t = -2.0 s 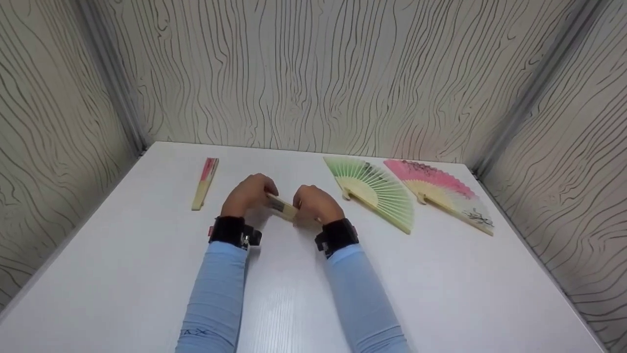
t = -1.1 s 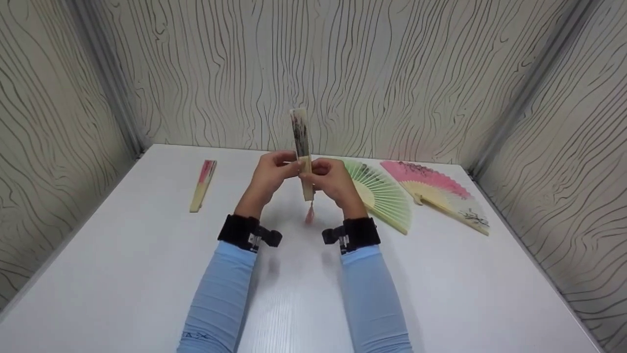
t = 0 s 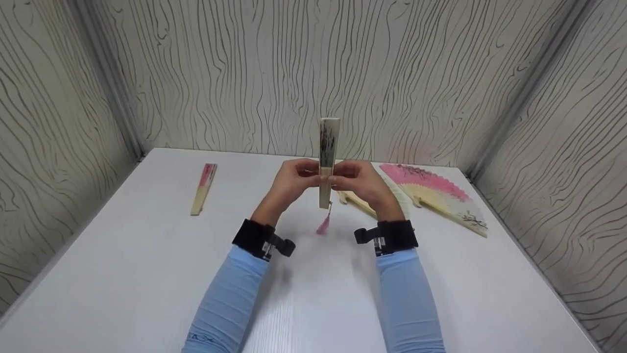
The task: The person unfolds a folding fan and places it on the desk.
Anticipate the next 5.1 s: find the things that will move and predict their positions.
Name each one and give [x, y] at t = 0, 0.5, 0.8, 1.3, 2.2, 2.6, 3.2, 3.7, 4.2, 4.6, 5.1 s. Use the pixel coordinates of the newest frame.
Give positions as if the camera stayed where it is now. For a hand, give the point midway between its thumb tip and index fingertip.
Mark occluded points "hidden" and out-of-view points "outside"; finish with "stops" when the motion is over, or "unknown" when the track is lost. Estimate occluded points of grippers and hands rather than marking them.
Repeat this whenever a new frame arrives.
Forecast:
white folding fan with blossoms, birds and tassel: [327, 163] [329, 164] [329, 163] [328, 162] [326, 156] [327, 155] [327, 153] [326, 149] [327, 147] [326, 144] [325, 138]
left hand: [334, 181] [335, 184] [333, 183] [329, 182] [324, 178] [322, 177] [319, 176] [318, 173] [316, 173] [315, 171] [312, 169]
right hand: [335, 185] [337, 187] [337, 187] [339, 187] [344, 183] [344, 182] [344, 177] [347, 175] [349, 175] [351, 173] [355, 171]

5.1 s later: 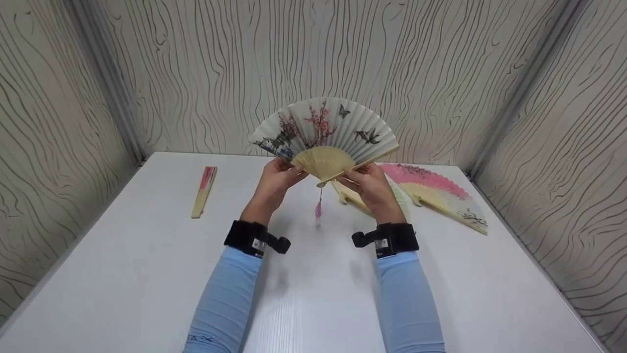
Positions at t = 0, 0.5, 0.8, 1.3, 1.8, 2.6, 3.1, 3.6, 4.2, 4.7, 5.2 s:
white folding fan with blossoms, birds and tassel: [323, 138] [321, 122] [329, 139] [296, 141] [278, 171] [302, 190] [307, 192] [311, 192] [306, 200] stops
pink and white folding fan: [204, 191] [204, 191] [204, 191] [204, 191] [204, 191] [204, 191] [204, 191] [204, 191] [204, 191] [204, 191] [217, 196]
left hand: [310, 169] [302, 162] [300, 162] [262, 154] [246, 166] [266, 193] [274, 191] [271, 192] [277, 175] [226, 192] [218, 222]
right hand: [354, 171] [355, 165] [360, 163] [345, 172] [316, 217] [334, 234] [339, 234] [341, 237] [339, 207] [254, 186] [223, 212]

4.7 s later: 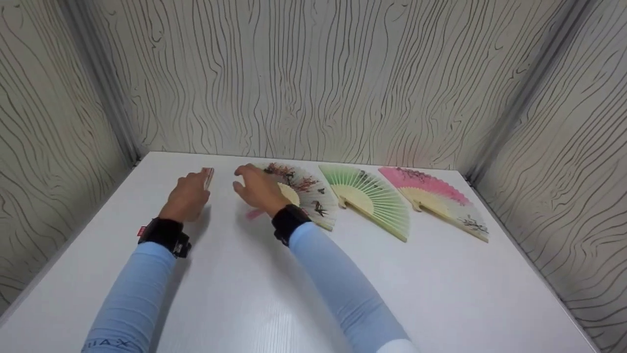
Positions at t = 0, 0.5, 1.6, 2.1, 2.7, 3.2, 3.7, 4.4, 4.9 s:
pink and white folding fan: [207, 179] [200, 195] [209, 213] [232, 198] [287, 185] [324, 172] [330, 177] stops
left hand: [215, 194] [205, 224] [215, 239] [245, 220] [298, 211] [330, 196] [330, 195] [329, 197] [326, 192]
right hand: [244, 188] [210, 213] [219, 229] [244, 206] [293, 198] [329, 189] [332, 188] [330, 193] [335, 190]

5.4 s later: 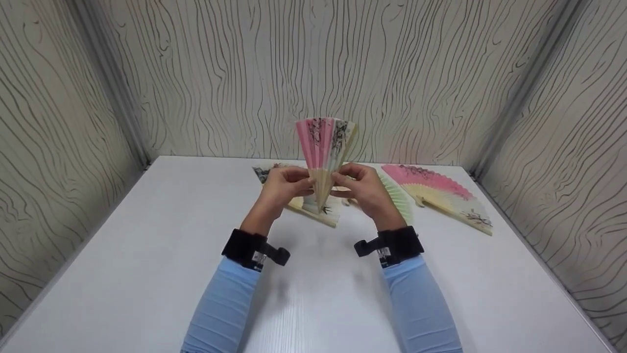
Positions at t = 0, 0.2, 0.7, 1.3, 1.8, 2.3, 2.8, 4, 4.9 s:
pink and white folding fan: [324, 161] [323, 161] [324, 159] [324, 155] [322, 153] [320, 148] [319, 144] [318, 138] [315, 130]
left hand: [323, 185] [323, 185] [320, 184] [318, 182] [315, 180] [311, 177] [307, 176] [303, 170] [297, 172]
right hand: [341, 184] [340, 184] [343, 182] [347, 177] [349, 175] [351, 172] [352, 170] [355, 170] [360, 170]

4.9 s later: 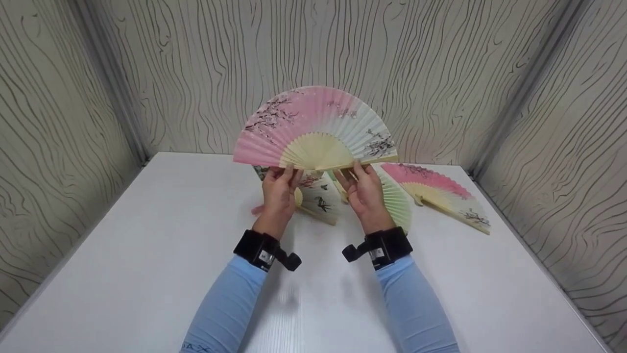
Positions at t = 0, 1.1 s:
pink and white folding fan: [316, 128] [260, 125]
left hand: [298, 170] [243, 161]
right hand: [361, 169] [342, 175]

